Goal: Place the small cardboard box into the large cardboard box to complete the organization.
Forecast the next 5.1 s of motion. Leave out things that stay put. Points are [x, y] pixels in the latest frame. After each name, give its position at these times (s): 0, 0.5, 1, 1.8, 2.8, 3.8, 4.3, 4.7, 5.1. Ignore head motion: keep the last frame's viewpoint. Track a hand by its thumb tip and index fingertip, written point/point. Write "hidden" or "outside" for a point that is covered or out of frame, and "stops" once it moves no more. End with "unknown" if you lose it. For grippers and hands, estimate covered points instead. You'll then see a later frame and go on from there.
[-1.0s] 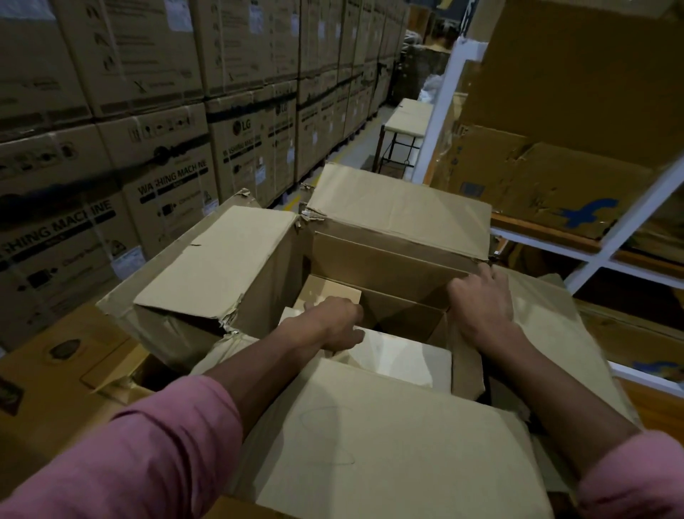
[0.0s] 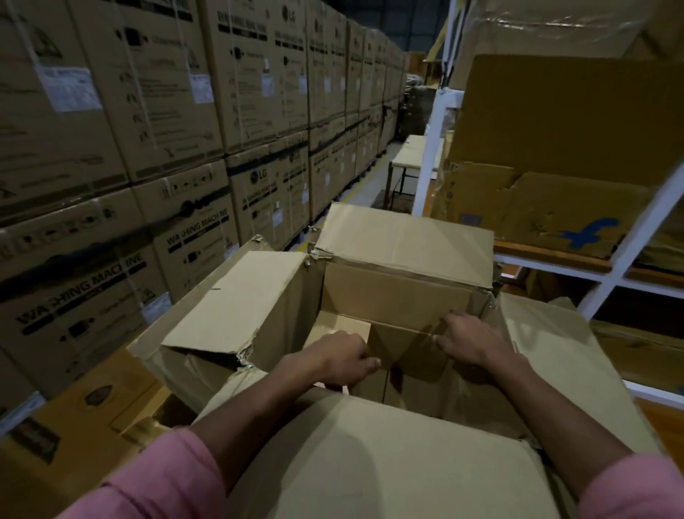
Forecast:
left hand: [376, 359]/[362, 365] [356, 406]/[358, 393] [336, 351]/[321, 330] [331, 334]/[320, 322] [334, 333]/[320, 321] [344, 324]/[326, 315] [330, 319]/[311, 318] [331, 325]/[314, 322] [333, 324]/[316, 320]
right hand: [432, 337]/[442, 325] [431, 341]/[439, 326] [440, 331]/[447, 312] [472, 317]/[468, 298] [458, 314]/[465, 296] [459, 310]/[467, 295] [461, 309]/[466, 297] [470, 314]/[469, 298] [469, 314]/[471, 299]

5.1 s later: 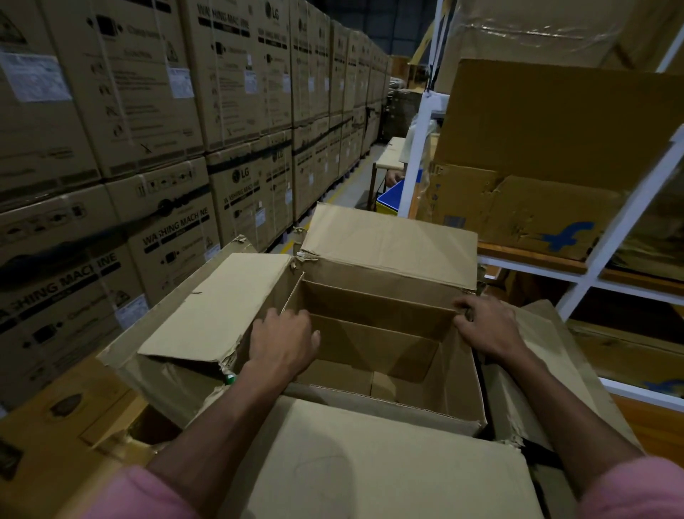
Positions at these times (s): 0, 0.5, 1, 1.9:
right hand: [454, 315]/[455, 300] [437, 319]/[448, 301] [449, 309]/[459, 298] [447, 308]/[455, 298]

